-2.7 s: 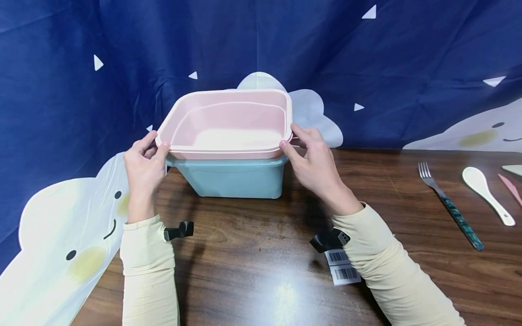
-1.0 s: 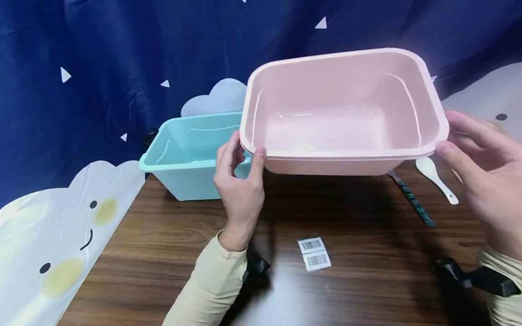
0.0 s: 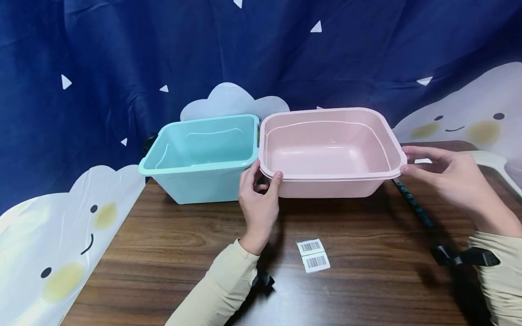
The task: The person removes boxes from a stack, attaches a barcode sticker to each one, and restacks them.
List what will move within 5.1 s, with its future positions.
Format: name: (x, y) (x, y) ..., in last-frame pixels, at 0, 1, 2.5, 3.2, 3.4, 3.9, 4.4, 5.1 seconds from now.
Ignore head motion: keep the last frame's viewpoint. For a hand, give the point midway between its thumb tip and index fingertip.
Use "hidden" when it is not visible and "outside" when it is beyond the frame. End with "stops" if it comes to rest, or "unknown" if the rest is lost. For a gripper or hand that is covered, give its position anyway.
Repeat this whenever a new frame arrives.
pink plastic tub: (330, 152) (330, 161) stops
left hand: (276, 165) (279, 171) (274, 175) (273, 217) (274, 222) (277, 229) stops
right hand: (407, 159) (400, 166) (405, 155) (310, 234) (309, 238) (309, 248) stops

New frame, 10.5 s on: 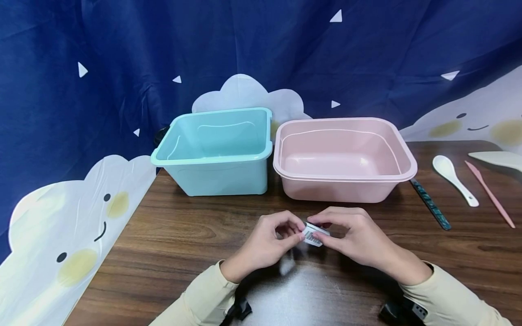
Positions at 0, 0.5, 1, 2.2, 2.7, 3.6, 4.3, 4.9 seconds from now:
white barcode sticker: (317, 229) (313, 226) (318, 221) (331, 211) (328, 214) (289, 210) (268, 203) (253, 196)
backing sheet with barcode sticker: (313, 237) (313, 236) (315, 235) (307, 250) (301, 255) stops
left hand: (311, 233) (311, 233) (311, 235) (303, 247) (298, 242) (285, 201) (270, 195) (255, 192)
right hand: (317, 229) (320, 224) (325, 219) (341, 203) (336, 204) (302, 201) (277, 206) (262, 199)

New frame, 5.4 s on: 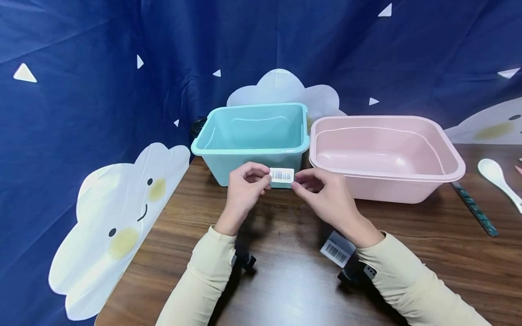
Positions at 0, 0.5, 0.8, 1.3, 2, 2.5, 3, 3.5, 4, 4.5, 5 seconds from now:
white barcode sticker: (281, 176) (263, 167) (257, 165) stops
left hand: (277, 175) (260, 171) (256, 170) (255, 168) (255, 167) (254, 167) (253, 167) (254, 167) (255, 167) (257, 168) (261, 167)
right hand: (299, 181) (276, 181) (268, 181) stops

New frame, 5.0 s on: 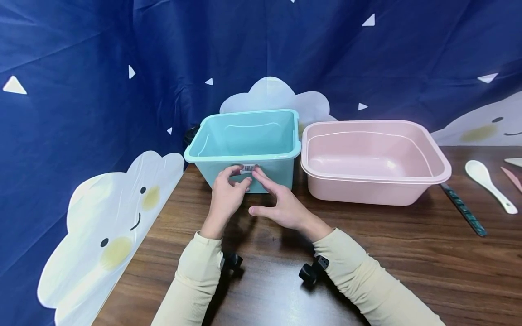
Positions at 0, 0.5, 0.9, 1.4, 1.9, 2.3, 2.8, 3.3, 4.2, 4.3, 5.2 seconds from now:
backing sheet with barcode sticker: hidden hidden hidden hidden hidden (330, 254) (330, 254) (330, 254) (334, 249) (333, 248) (338, 223)
left hand: (253, 172) (254, 171) (251, 174) (246, 174) (247, 175) (250, 175) (278, 192) (315, 221) (326, 240) (327, 240) (327, 225)

